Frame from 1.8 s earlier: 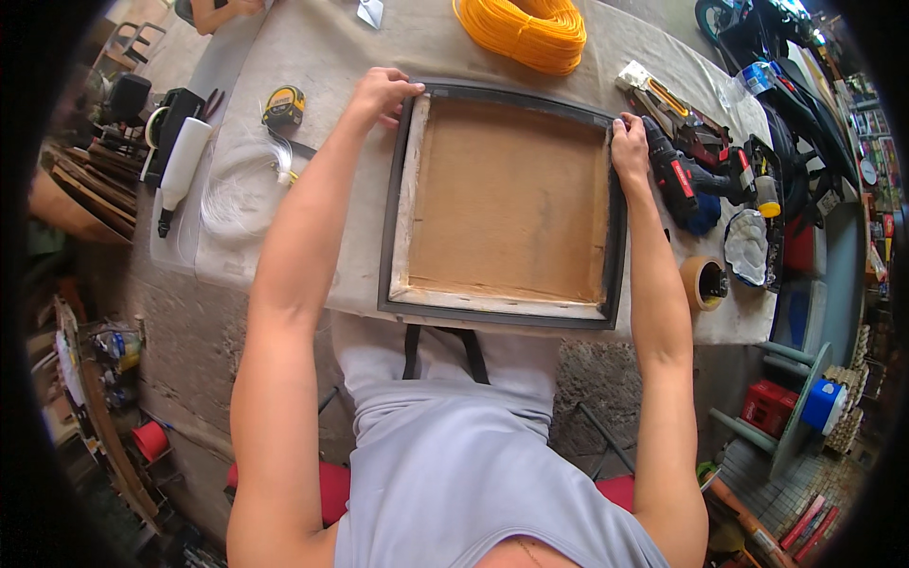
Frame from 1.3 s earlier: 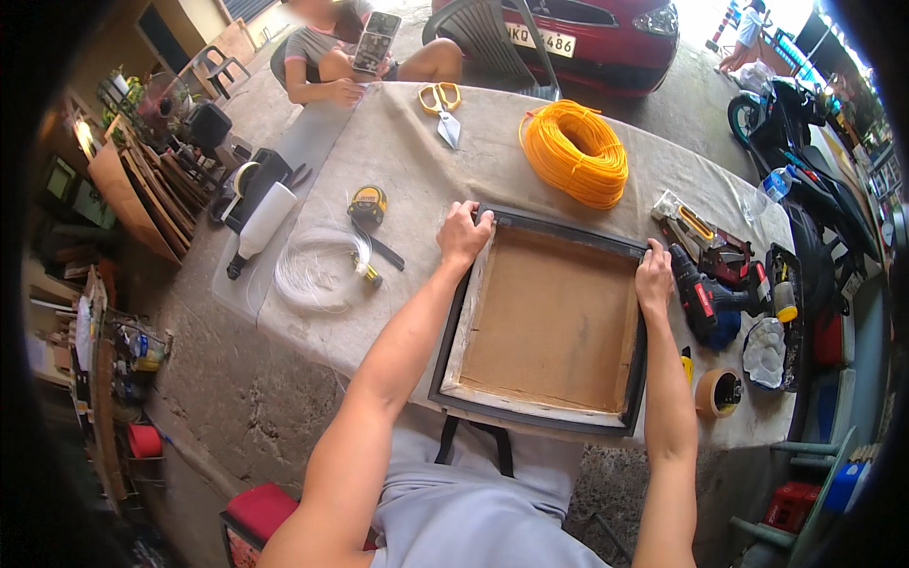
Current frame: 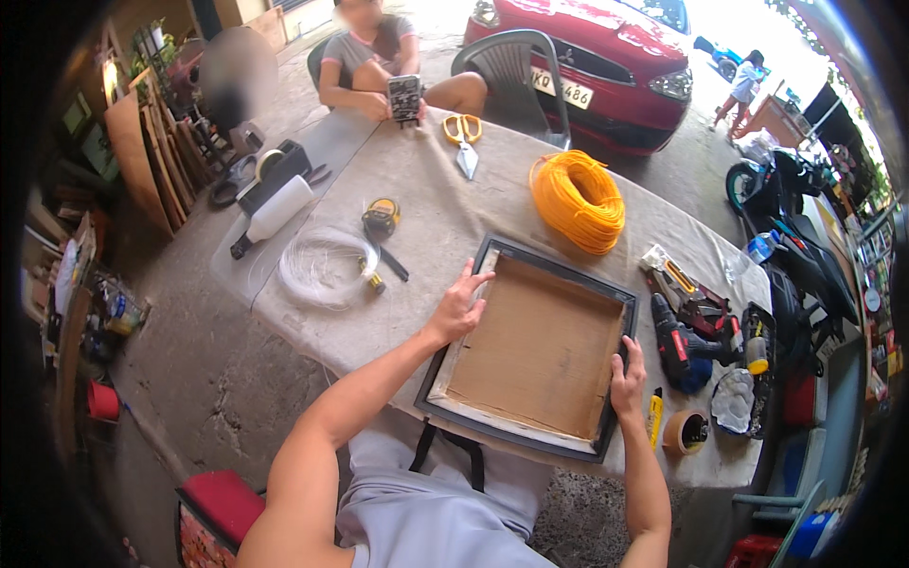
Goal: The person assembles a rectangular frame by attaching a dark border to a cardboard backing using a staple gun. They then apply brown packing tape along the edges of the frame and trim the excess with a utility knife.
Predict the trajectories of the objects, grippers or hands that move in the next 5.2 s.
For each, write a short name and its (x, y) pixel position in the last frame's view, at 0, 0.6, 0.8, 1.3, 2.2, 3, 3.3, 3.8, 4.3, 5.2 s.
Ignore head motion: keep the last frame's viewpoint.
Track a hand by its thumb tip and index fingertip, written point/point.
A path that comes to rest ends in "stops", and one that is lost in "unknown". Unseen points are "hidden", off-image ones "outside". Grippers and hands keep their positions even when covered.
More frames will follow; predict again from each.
dark-bordered frame with brown backing: (534, 349) (531, 352) (533, 353) (533, 352) (522, 384) (532, 362) (532, 362) (532, 362) (540, 350) (534, 351)
left hand: (478, 302)/(490, 275) (480, 306)/(487, 278) (482, 309)/(486, 277) (502, 249)/(497, 239) (517, 224)/(502, 227) (486, 387)/(492, 335) (485, 396)/(490, 339) (491, 394)/(474, 318) (485, 374)/(471, 317) (431, 360)/(426, 337)
right hand: (616, 358)/(626, 338) (616, 361)/(624, 341) (616, 364)/(624, 343) (622, 318)/(626, 320) (621, 265)/(626, 278) (533, 421)/(556, 378) (524, 431)/(551, 385) (559, 409)/(606, 376) (560, 402)/(590, 379) (625, 323)/(636, 315)

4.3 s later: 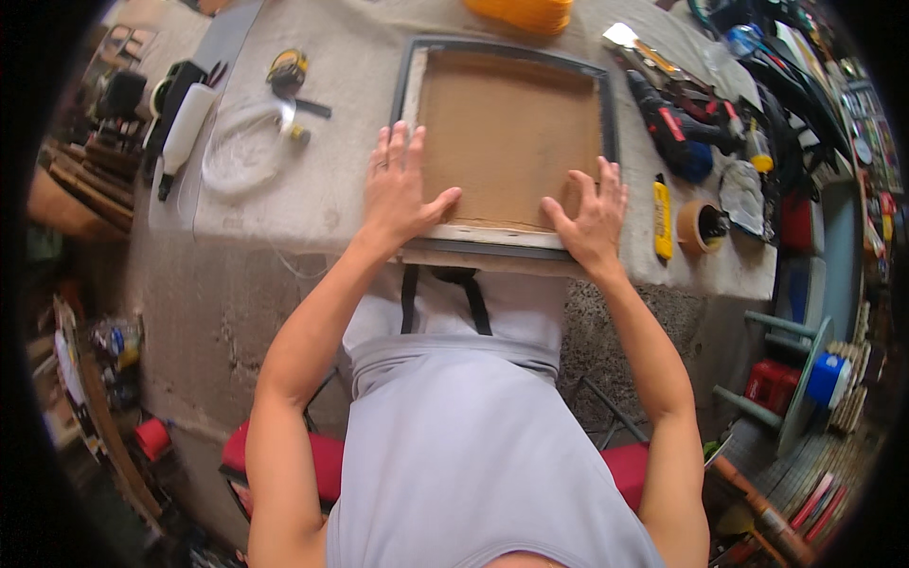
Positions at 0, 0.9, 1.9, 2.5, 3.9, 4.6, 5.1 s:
dark-bordered frame with brown backing: (507, 145) (502, 150) (502, 139) (506, 146) (506, 152) (500, 155) (501, 172)
silver and yellow staple gun: (642, 54) (642, 54) (638, 87) (619, 266) (611, 261) (627, 256) (632, 264)
left hand: (452, 188)/(414, 128) (387, 194)/(374, 171) (404, 195)/(387, 172) (488, 230)/(470, 175) (570, 270)/(582, 218) (590, 266)/(598, 243) (589, 267)/(596, 249)
right hand: (548, 202)/(576, 170) (601, 103)/(612, 95) (639, 107)/(651, 90) (622, 294)/(636, 270) (625, 281)/(621, 259) (642, 279)/(650, 257) (636, 277)/(650, 262)

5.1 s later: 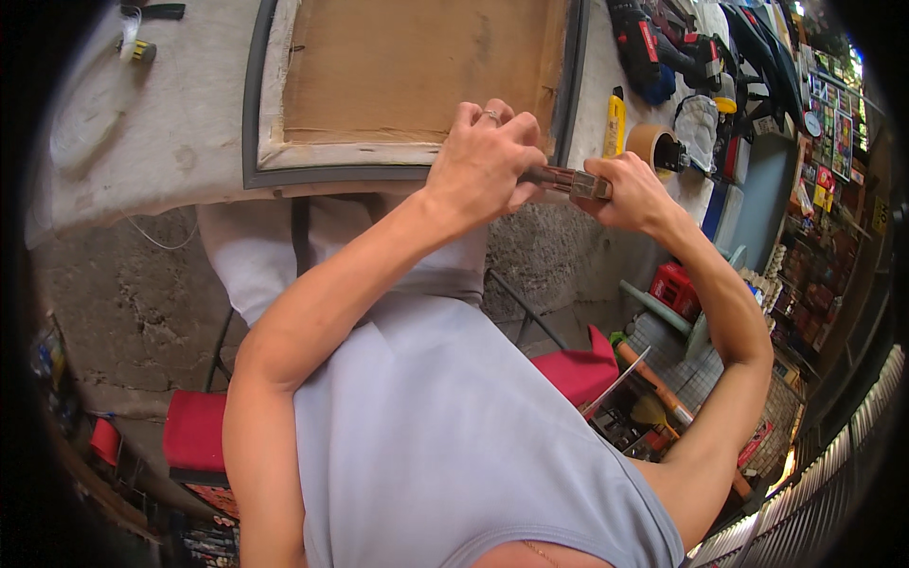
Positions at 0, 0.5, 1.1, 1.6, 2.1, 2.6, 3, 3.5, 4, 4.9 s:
dark-bordered frame with brown backing: (420, 60) (420, 49) (416, 57) (417, 60) (417, 64) (412, 67) (394, 55) (390, 56) (375, 45) (405, 33)
silver and yellow staple gun: (574, 183) (580, 197) (508, 172) (507, 175) (502, 171) (471, 172) (390, 158) (396, 164) (475, 181) (454, 223)
left hand: (528, 187)/(538, 166) (523, 200)/(540, 172) (447, 180)/(457, 152) (446, 183)/(455, 153) (445, 185)/(454, 156) (399, 189)/(413, 153) (330, 183)/(332, 145) (332, 186)/(333, 151) (273, 138)/(260, 75) outside
right hand: (580, 202)/(599, 187) (594, 229)/(605, 200) (521, 208)/(539, 173) (519, 208)/(537, 173) (517, 194)/(530, 168) (490, 222)/(509, 179) (407, 203)/(435, 163) (414, 194)/(435, 167) (483, 240)/(478, 188) (450, 271)/(439, 198)

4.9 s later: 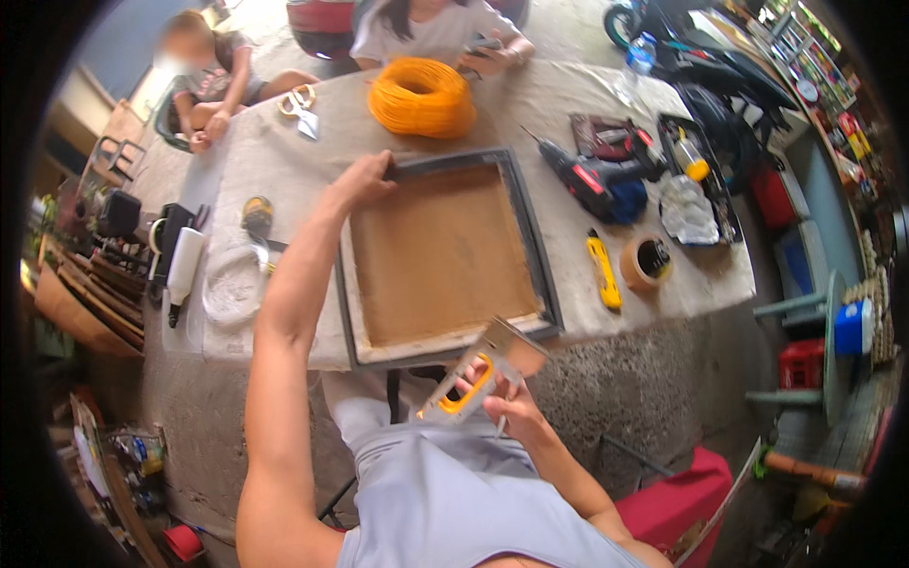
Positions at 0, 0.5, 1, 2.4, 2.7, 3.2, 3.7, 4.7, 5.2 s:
dark-bordered frame with brown backing: (445, 256) (407, 255) (443, 263) (463, 254) stops
silver and yellow staple gun: (483, 376) (545, 329) (581, 232) (478, 232) (463, 253) (462, 251) (464, 252) (464, 255) (468, 249)
left hand: (394, 187)/(388, 168) (319, 204)/(311, 215) (348, 286)/(357, 303) (459, 356)/(451, 369) (464, 385)/(463, 386) (441, 373)/(442, 376) (428, 377)/(428, 377) (429, 373)/(430, 372) (399, 348)/(403, 348)
right hand: (481, 406)/(474, 363) (579, 343)/(541, 317) (606, 226)/(566, 217) (474, 255)/(497, 230) (453, 277)/(478, 253) (457, 275)/(471, 250) (469, 273)/(473, 250) (462, 274)/(474, 253) (467, 264)/(481, 245)

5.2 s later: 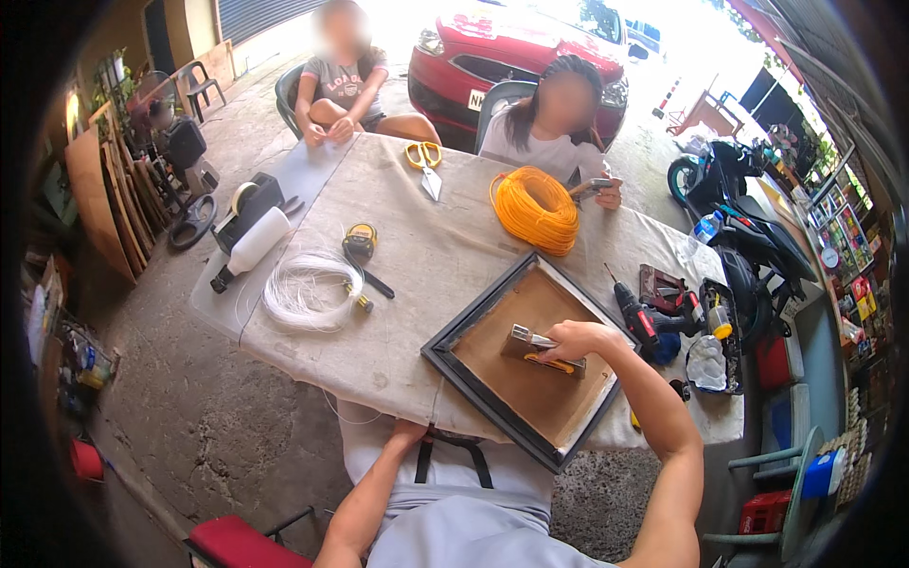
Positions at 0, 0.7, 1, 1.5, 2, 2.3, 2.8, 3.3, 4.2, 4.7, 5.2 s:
dark-bordered frame with brown backing: (531, 356) (531, 356) (531, 356) (531, 356) (531, 356) (533, 372) (530, 378) (527, 371) (533, 357) stops
silver and yellow staple gun: (540, 349) (540, 350) (538, 349) (538, 348) (581, 464) (577, 471) (575, 469) (580, 472) (527, 483) (565, 452) (536, 433)
left hand: (431, 412)/(432, 414) (466, 432)/(462, 419) (463, 445)/(455, 440) (462, 463)/(455, 455) (499, 476)/(503, 437) (535, 462)/(556, 442) (538, 463)/(551, 449) (545, 464)/(552, 436) (516, 499)/(521, 475) (507, 473)/(505, 425) (502, 431)/(512, 411)
right hand: (538, 362)/(548, 349) (538, 372)/(544, 351) (534, 369)/(539, 352) (540, 366)/(549, 353) (587, 482)/(592, 473) (575, 488)/(584, 482) (567, 485)/(588, 479) (575, 494)/(592, 486) (513, 512)/(520, 488) (556, 474)/(560, 458) (536, 452)/(550, 446)

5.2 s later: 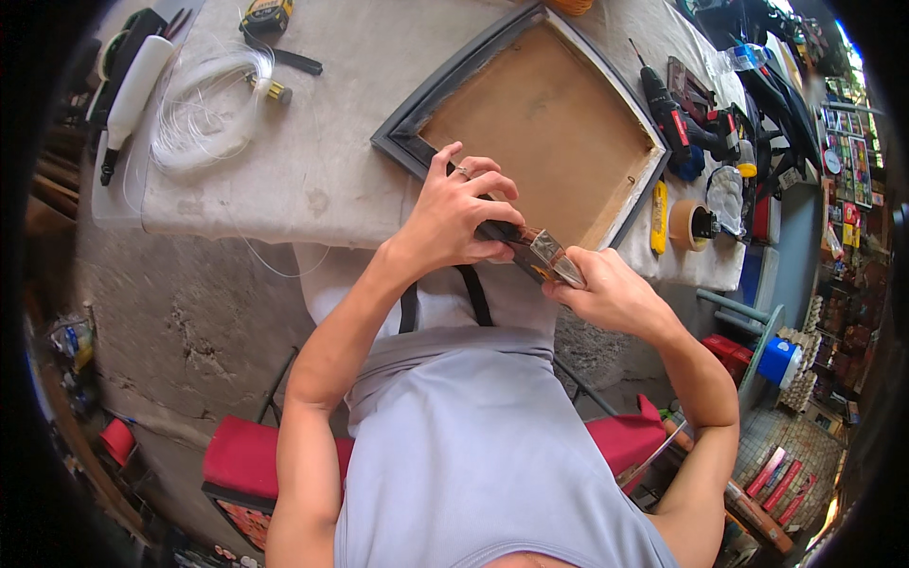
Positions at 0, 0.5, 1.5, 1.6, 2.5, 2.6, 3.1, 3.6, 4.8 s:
dark-bordered frame with brown backing: (537, 149) (529, 144) (521, 128) (521, 125) (495, 117) (494, 117) (500, 118) (525, 131) (483, 151)
silver and yellow staple gun: (548, 258) (544, 257) (489, 201) (485, 195) (486, 200) (486, 201) (487, 200) (613, 234) (631, 288)
left hand: (500, 251)/(515, 224) (499, 251)/(509, 227) (446, 193)/(387, 122) (440, 193)/(386, 123) (435, 196)/(391, 128) (435, 198)/(390, 128) (434, 196)/(391, 127) (425, 183)/(383, 128) (355, 134)/(343, 124)
right hand: (550, 288)/(565, 278) (536, 284)/(557, 274) (490, 227)/(513, 225) (484, 223)/(509, 221) (469, 234)/(505, 219) (469, 234)/(499, 216) (472, 223)/(488, 214) (607, 266)/(606, 226) (644, 317)/(631, 266)

